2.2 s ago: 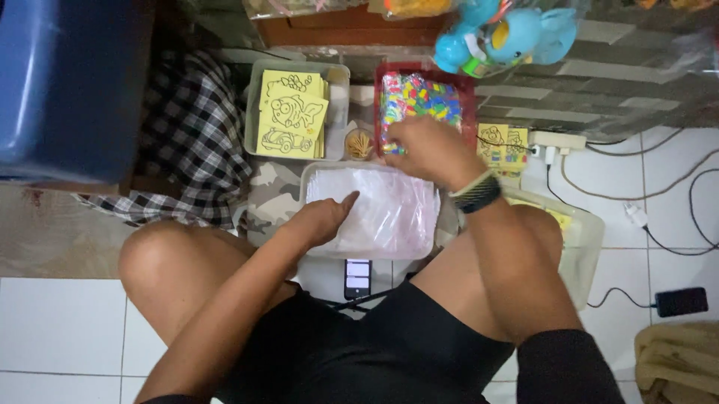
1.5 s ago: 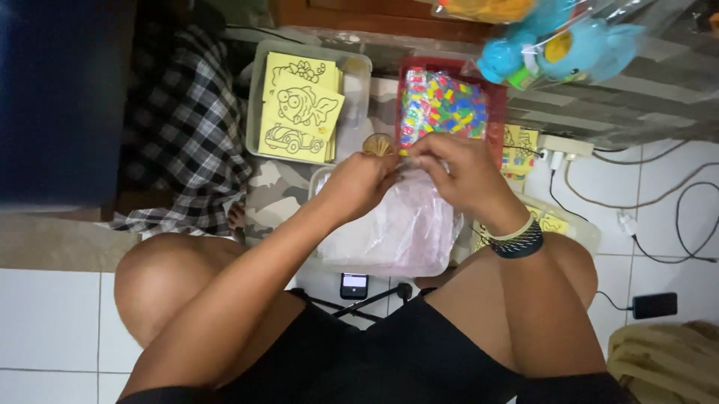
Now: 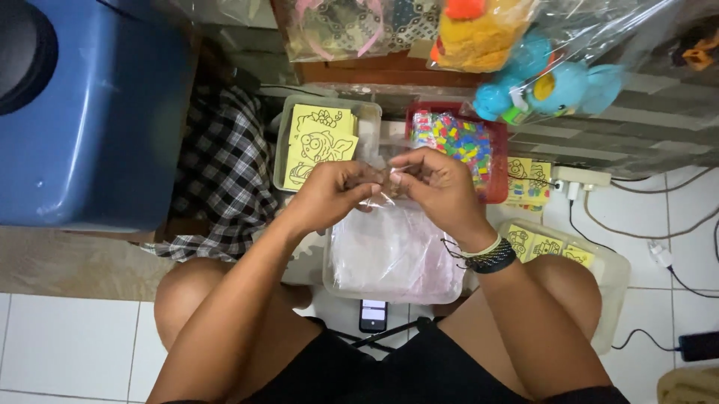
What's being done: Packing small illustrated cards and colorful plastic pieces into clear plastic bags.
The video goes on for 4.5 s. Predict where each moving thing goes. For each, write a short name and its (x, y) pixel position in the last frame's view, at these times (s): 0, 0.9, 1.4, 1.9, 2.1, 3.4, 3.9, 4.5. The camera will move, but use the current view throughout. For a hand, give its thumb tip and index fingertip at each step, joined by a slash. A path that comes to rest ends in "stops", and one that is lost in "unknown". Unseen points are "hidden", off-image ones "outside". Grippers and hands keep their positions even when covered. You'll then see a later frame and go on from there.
clear plastic bag: (384, 174) (297, 87) (287, 70) (309, 106) (337, 129) (360, 183) (367, 184) (367, 159)
yellow card with fish drawing: (325, 149) (325, 149) (322, 145) (382, 166) (408, 143) (396, 164) (384, 179) (365, 170)
left hand: (376, 192)/(379, 180) (288, 110)/(288, 113) (280, 106)/(277, 110) (297, 132)/(297, 134) (323, 158)/(323, 161) (345, 202)/(350, 202) (357, 204)/(355, 198) (355, 179)/(347, 181)
right hand: (391, 180)/(391, 160) (418, 145)/(417, 143) (335, 161)/(350, 129) (411, 153)/(416, 147) (449, 138)/(457, 136) (428, 144)/(425, 142) (397, 156)/(403, 139) (371, 200)/(363, 185)

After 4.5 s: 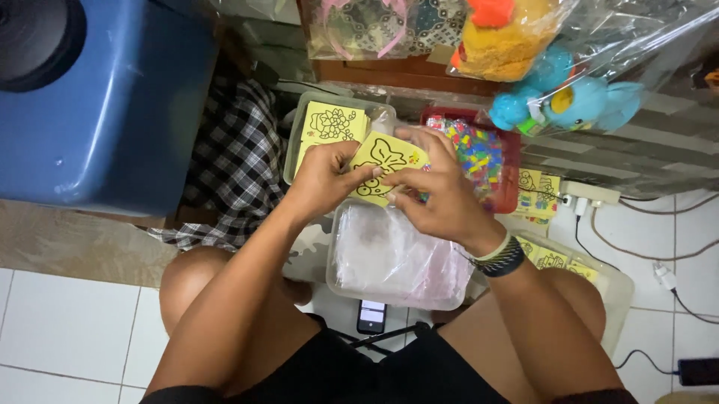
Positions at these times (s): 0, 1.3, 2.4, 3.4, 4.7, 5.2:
clear plastic bag: (388, 155) (369, 127) (366, 115) (389, 156) (387, 166) (367, 127)
yellow card with fish drawing: (384, 166) (359, 148) (347, 139) (379, 165) (383, 172) (359, 145)
strip of colorful plastic pieces: hidden hidden hidden (431, 146) (397, 179) (375, 147)
left hand: (372, 174)/(364, 176) (353, 158)/(353, 143) (341, 146)/(340, 142) (361, 175)/(364, 162) (373, 184)/(373, 177) (351, 154)/(352, 144)
right hand: (389, 196)/(383, 181) (457, 135)/(454, 133) (459, 157)/(459, 147) (442, 146)/(438, 140) (417, 164)/(408, 156) (437, 146)/(432, 135)

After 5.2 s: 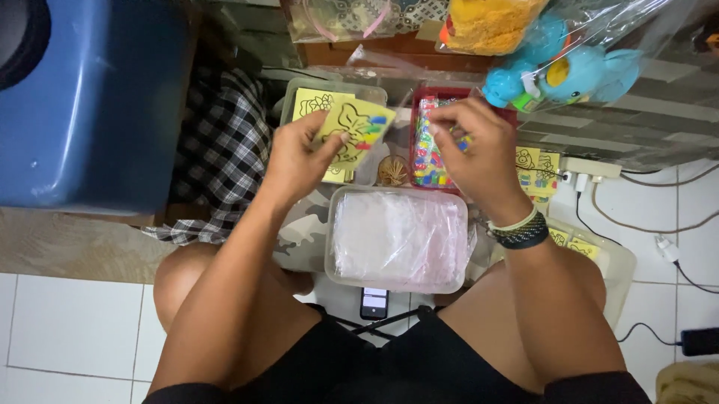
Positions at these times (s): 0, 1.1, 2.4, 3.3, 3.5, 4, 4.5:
clear plastic bag: (359, 112) (342, 95) (398, 152) (388, 160) (387, 162) (384, 141) (383, 137)
yellow card with fish drawing: (352, 131) (333, 122) (382, 165) (381, 174) (380, 177) (375, 162) (372, 157)
strip of colorful plastic pieces: (370, 132) (350, 124) (396, 169) (398, 178) (396, 180) (388, 165) (386, 160)
left hand: (345, 142)/(345, 131) (321, 132)/(322, 127) (362, 174)/(371, 159) (381, 176)/(373, 178) (381, 175)/(371, 183) (376, 157)/(372, 164) (368, 150)/(367, 157)
right hand: (433, 128)/(427, 117) (407, 172)/(406, 171) (428, 152)/(435, 150) (393, 157)/(399, 152) (394, 159)/(398, 153) (399, 147)/(402, 108) (399, 147)/(401, 127)

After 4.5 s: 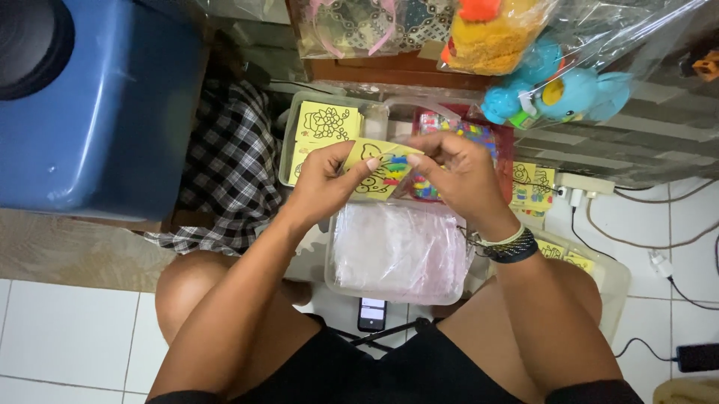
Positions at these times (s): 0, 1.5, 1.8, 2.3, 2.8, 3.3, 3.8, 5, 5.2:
clear plastic bag: (391, 151) (407, 174) (397, 159) (386, 146) (389, 168) (388, 170) (382, 157) (387, 168) (384, 162)
yellow card with fish drawing: (380, 169) (404, 196) (396, 180) (384, 168) (386, 183) (385, 185) (378, 174) (387, 169) (384, 162)
strip of colorful plastic pieces: (393, 173) (400, 224) (393, 199) (380, 192) (382, 207) (383, 209) (370, 197) (379, 195) (375, 191)
left hand: (376, 164)/(375, 170) (373, 163)/(349, 101) (393, 172)/(386, 94) (364, 154)/(376, 127) (369, 162)/(382, 136) (371, 162)/(384, 137) (366, 156)/(374, 133) (365, 156)/(365, 152) (359, 148)/(361, 152)
right hand: (407, 161)/(408, 142) (426, 147)/(431, 164) (424, 142)/(425, 159) (427, 146)/(435, 119) (423, 157)/(423, 166) (424, 158)/(432, 173) (422, 149)/(429, 126) (427, 147)/(426, 145) (408, 163)/(411, 158)

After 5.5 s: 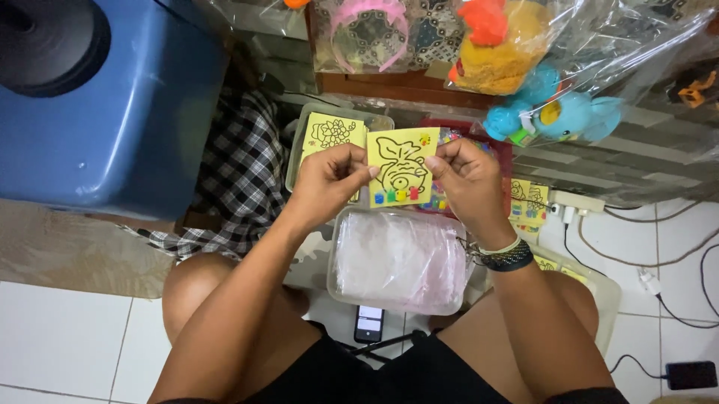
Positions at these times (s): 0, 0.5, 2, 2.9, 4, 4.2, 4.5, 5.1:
clear plastic bag: (401, 167) (405, 155) (644, 164) (544, 314) hidden hidden hidden hidden
yellow card with fish drawing: (401, 167) (405, 155) (644, 164) (544, 314) hidden hidden hidden hidden
strip of colorful plastic pieces: (398, 195) (400, 184) (615, 204) hidden hidden hidden hidden hidden
clear plastic bag: hidden hidden hidden hidden (398, 243) (399, 230) (389, 200) (385, 180)
left hand: (375, 172)/(370, 171) (380, 179)/(376, 166) (373, 245)/(371, 237) (370, 246)/(371, 239) (390, 243)/(390, 241) (395, 231)/(393, 229) (377, 194)/(377, 191) (373, 208)/(376, 167)
right hand: (429, 159)/(434, 161) (429, 157)/(437, 158) (655, 183)/(655, 178) (530, 327)/(527, 327) (610, 299)/(563, 269) (538, 281)/(542, 228) (397, 227)/(397, 212) (406, 183)/(406, 175)

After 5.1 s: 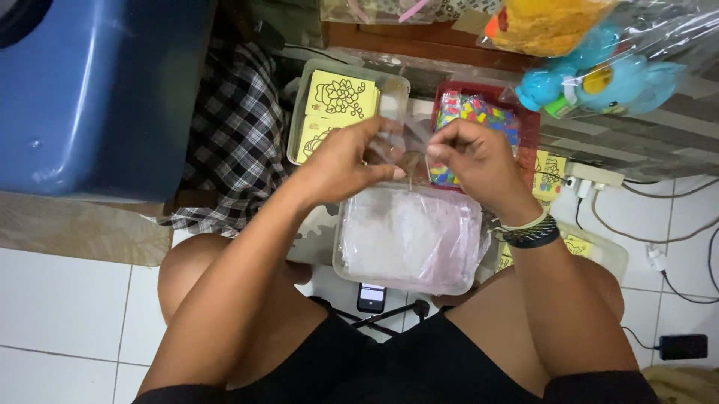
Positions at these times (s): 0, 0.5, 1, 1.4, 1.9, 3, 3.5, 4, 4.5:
clear plastic bag: (409, 148) (405, 160) (404, 150) (347, 59) (343, 57) (342, 64) (336, 61) (372, 100) (410, 163)
yellow card with flower drawing: (340, 97) (340, 97) (340, 97) (340, 97) hidden hidden (369, 142) (478, 133) (477, 137)
left hand: (396, 178)/(399, 133) (384, 160)/(390, 154) (386, 164)/(394, 153) (325, 90)/(324, 81) (316, 90)/(317, 79) (317, 91)/(319, 77) (312, 86)/(315, 78) (347, 127)/(349, 117) (394, 185)/(399, 173)
right hand: (430, 151)/(430, 143) (422, 170)/(429, 144) (426, 153)/(424, 144) (395, 150)/(388, 140) (364, 118)/(351, 83) (317, 98)/(315, 85) (367, 176)/(376, 140) (507, 118)/(515, 123) (510, 125)/(511, 125)

